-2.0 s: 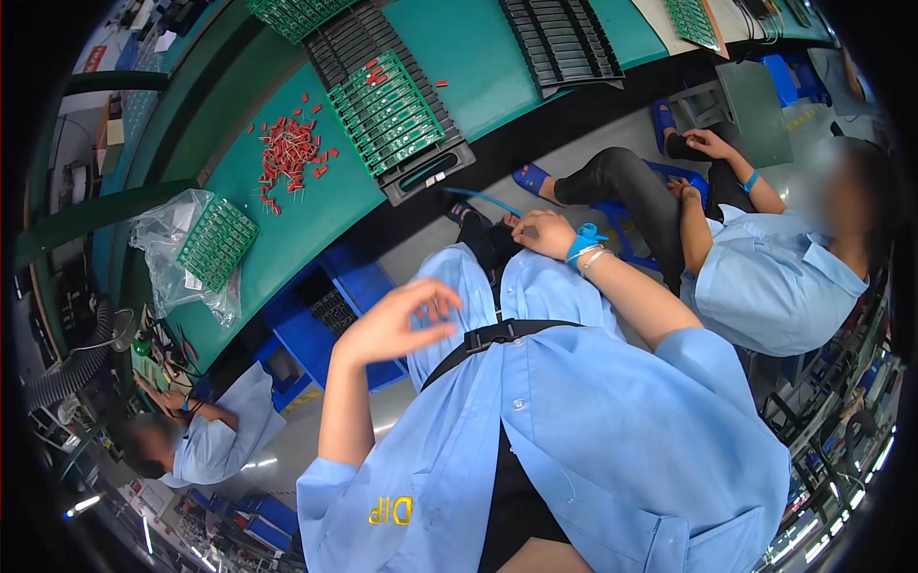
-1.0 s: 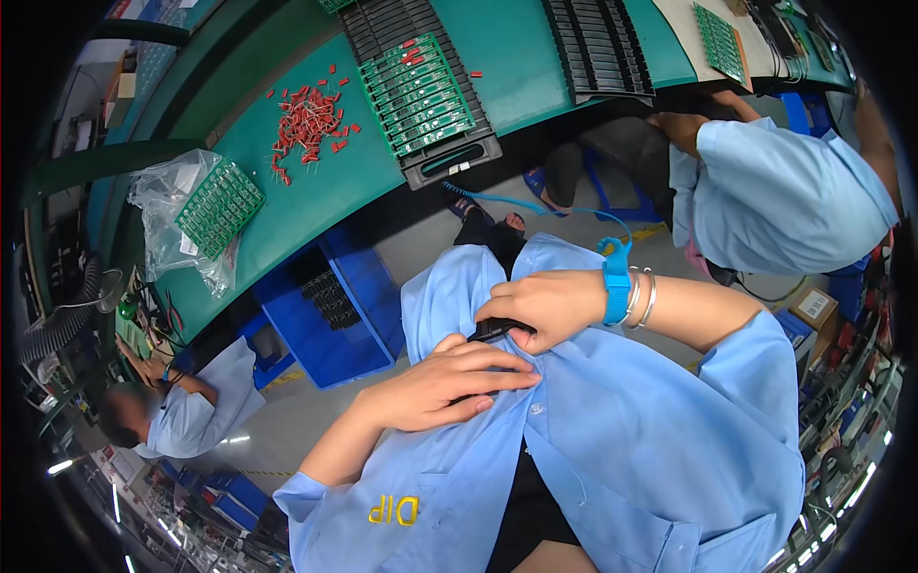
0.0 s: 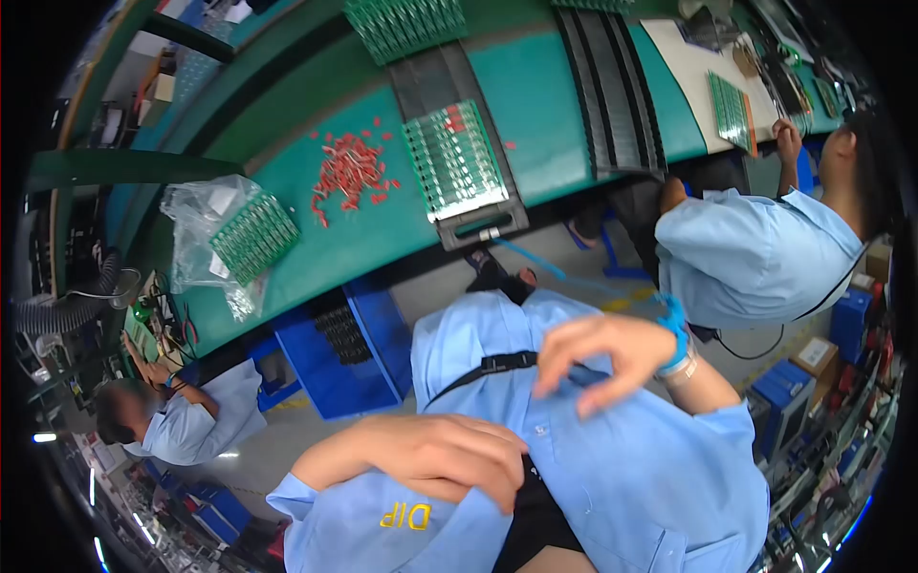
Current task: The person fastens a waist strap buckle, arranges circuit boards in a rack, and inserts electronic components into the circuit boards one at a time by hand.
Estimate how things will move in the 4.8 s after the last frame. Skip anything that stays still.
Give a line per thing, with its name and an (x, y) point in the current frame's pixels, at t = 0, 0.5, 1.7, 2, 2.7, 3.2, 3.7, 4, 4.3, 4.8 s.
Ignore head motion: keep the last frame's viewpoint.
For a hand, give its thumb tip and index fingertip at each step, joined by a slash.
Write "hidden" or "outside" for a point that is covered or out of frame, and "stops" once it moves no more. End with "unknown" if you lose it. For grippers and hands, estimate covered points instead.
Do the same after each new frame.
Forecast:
red film capacitor: (511, 145) (511, 145) (511, 145) (511, 144) (522, 147) (492, 135) (470, 123) (462, 128) stops
red film capacitor: (452, 126) (452, 126) (452, 126) (452, 126) (452, 126) (453, 127) (366, 206) (366, 229) stops
left hand: (480, 501)/(490, 510) (565, 491)/(617, 467) (392, 202)/(387, 183) (391, 162)/(386, 146) (393, 144)/(387, 131) (445, 133)/(445, 120) (355, 200)/(365, 196) (357, 223)/(366, 219) (357, 222)/(365, 217) (364, 224)/(369, 218)
right hand: (573, 408)/(547, 390) (513, 341)/(504, 337) (522, 159)/(519, 138) (517, 150)/(513, 142) (522, 156)/(522, 148) (498, 150)/(492, 138) (476, 133)/(472, 120) (470, 138)/(465, 126) stops

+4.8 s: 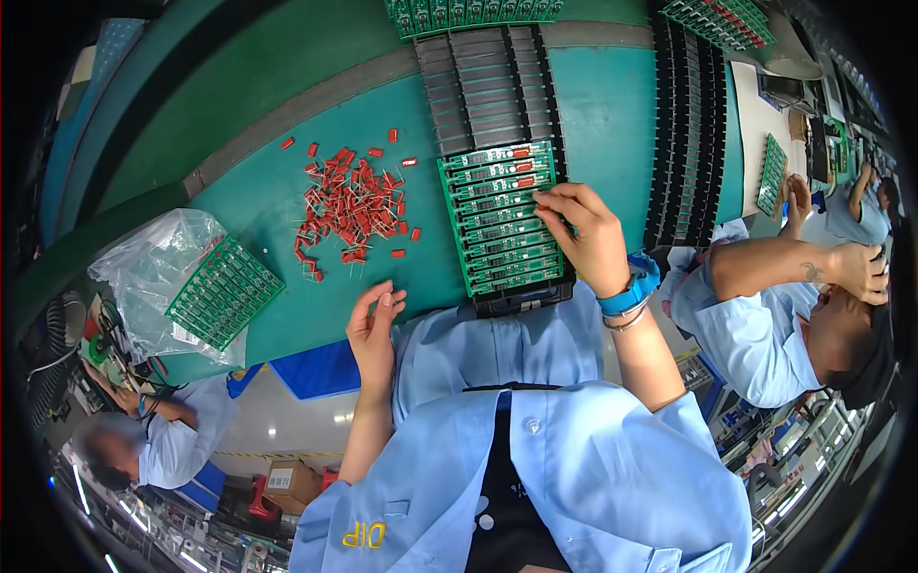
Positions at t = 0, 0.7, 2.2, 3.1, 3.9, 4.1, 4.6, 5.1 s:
red film capacitor: (390, 295) (399, 294) (410, 297) (438, 294) (485, 266) (546, 234) (541, 217) (536, 218)
left hand: (385, 298)/(386, 281) (397, 299)/(402, 285) (405, 301)/(408, 286) (429, 306)/(436, 291) (471, 285)/(465, 268) (425, 268)/(423, 242) (424, 251)/(429, 228) (421, 270)/(425, 258)
right hand: (544, 216)/(541, 198) (536, 209)/(533, 192) (539, 211)/(539, 199) (534, 234)/(534, 215) (515, 283)/(513, 269) (550, 244)/(549, 230) (548, 230)/(546, 217) (546, 227)/(543, 212)

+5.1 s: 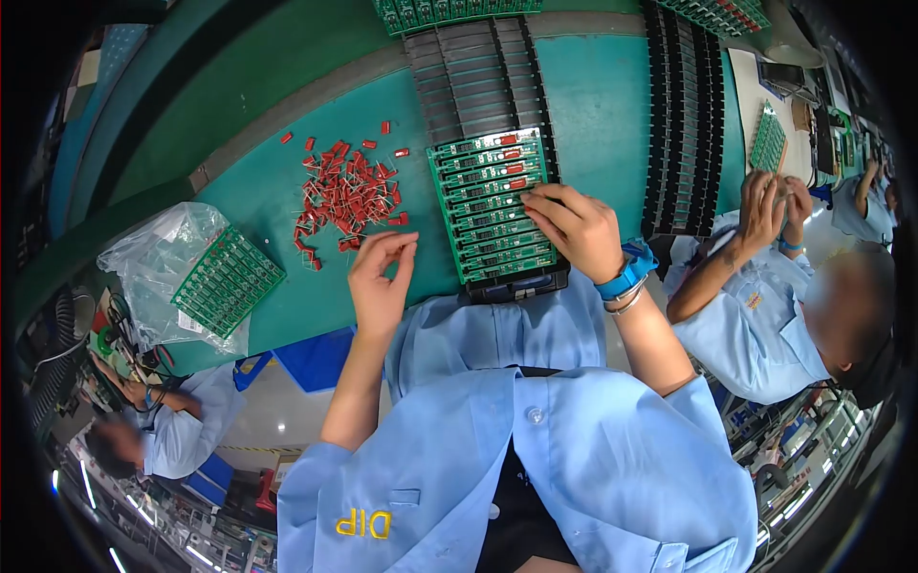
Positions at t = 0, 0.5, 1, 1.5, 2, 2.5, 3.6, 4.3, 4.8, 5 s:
red film capacitor: (412, 239) (430, 270) (426, 280) (429, 289) (445, 289) (473, 286) (535, 227) (528, 216) stops
red film capacitor: hidden hidden hidden hidden hidden hidden (403, 219) (402, 226) (401, 249) (400, 243)
left hand: (414, 256)/(418, 244) (426, 276)/(428, 265) (422, 283)/(424, 272) (419, 291)/(420, 279) (435, 291)/(436, 278) (465, 288)/(465, 276) (414, 256)/(403, 231) (406, 239)/(398, 217) (396, 250)/(396, 234) (404, 249)/(400, 234)
right hand: (536, 212)/(532, 197) (531, 210)/(530, 198) (533, 212)/(532, 200) (533, 212)/(532, 203) (534, 211)/(534, 202) (522, 247)/(517, 233) (541, 239)/(537, 225) (533, 225)/(530, 212) stops

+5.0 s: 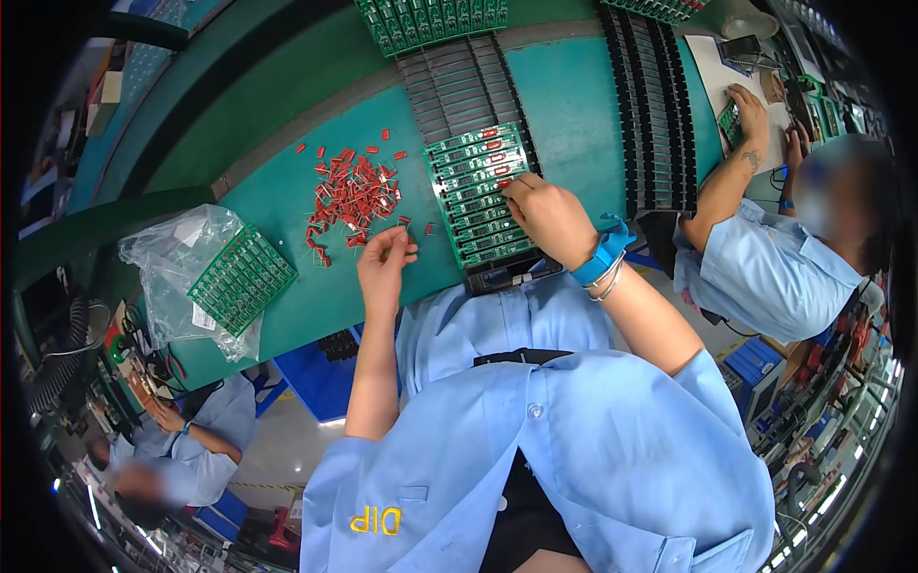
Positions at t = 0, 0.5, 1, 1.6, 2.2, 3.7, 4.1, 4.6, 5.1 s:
red film capacitor: (402, 235) (419, 218) (418, 232) (453, 247) (483, 247) (521, 210) stops
red film capacitor: hidden hidden hidden hidden (472, 256) (445, 246) (443, 237) (443, 246) (442, 256)
left hand: (405, 240)/(401, 227) (431, 236)/(429, 221) (430, 240)/(426, 233) (444, 250)/(452, 237) (475, 252)/(483, 242) (429, 251)/(432, 246) (434, 245)/(436, 239) unknown
right hand: (516, 204)/(514, 197) (510, 211)/(511, 206) (450, 260)/(439, 244) (460, 261)/(452, 238) (490, 251)/(479, 233) (529, 224)/(523, 210) unknown

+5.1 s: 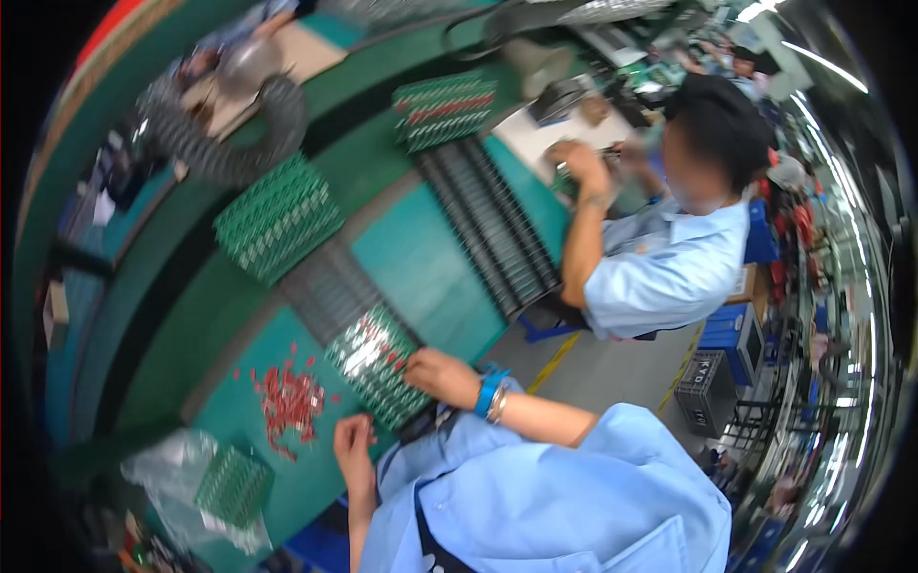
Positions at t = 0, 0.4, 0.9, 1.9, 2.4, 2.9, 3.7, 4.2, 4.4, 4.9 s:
red film capacitor: (369, 428) (392, 420) (411, 421) (404, 413) (407, 399) (413, 401) (425, 372) stops
handful of red capacitors: hidden hidden hidden hidden hidden hidden (300, 404) (299, 415) (301, 422) (297, 426)
left hand: (363, 424)/(362, 422) (376, 416)/(374, 414) (400, 419)/(401, 414) (309, 420)/(297, 407) (310, 400)/(287, 384) (321, 409)/(305, 392) (318, 409)/(307, 393) (305, 418)/(301, 415) (302, 421)/(301, 419) (290, 426)/(288, 420)
right hand: (412, 381)/(409, 377) (413, 395)/(404, 387) (426, 424)/(413, 419) (406, 417)/(395, 413) (409, 410)/(399, 406) (415, 410)/(403, 403) (431, 381)/(425, 364) (422, 386)/(418, 370) stops

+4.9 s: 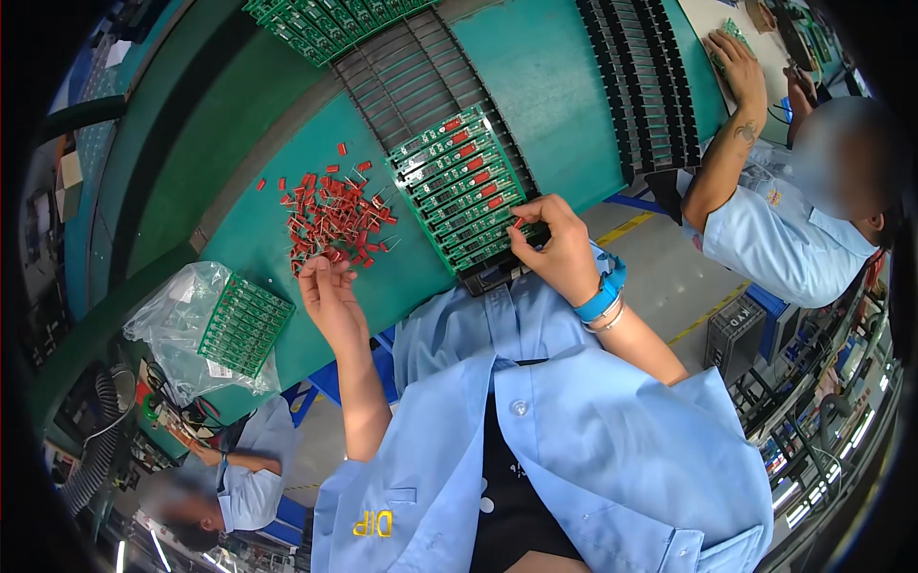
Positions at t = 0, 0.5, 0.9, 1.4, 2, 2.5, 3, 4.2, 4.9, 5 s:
handful of red capacitors: (333, 266) (358, 264) (375, 261) (402, 274) (413, 283) (419, 279) (435, 289) (421, 279) stops
red film capacitor: hidden hidden hidden hidden hidden hidden (448, 290) (517, 239) (514, 232) (511, 233)
left hand: (322, 266)/(321, 258) (337, 261)/(336, 255) (353, 265)/(355, 253) (381, 264)/(390, 250) (397, 259)/(414, 261) (400, 257)/(414, 251) (415, 268)/(431, 265) (403, 265)/(416, 254) (411, 261)/(423, 248) (414, 261)/(425, 248)
right hand: (517, 234)/(521, 216) (515, 233)/(517, 217) (518, 233)/(521, 217) (512, 235)/(516, 218) (513, 230)/(518, 217) (506, 232)/(507, 220) (463, 297)/(456, 282) (526, 250)/(519, 237) (528, 243)/(521, 232) (527, 241)/(519, 230)

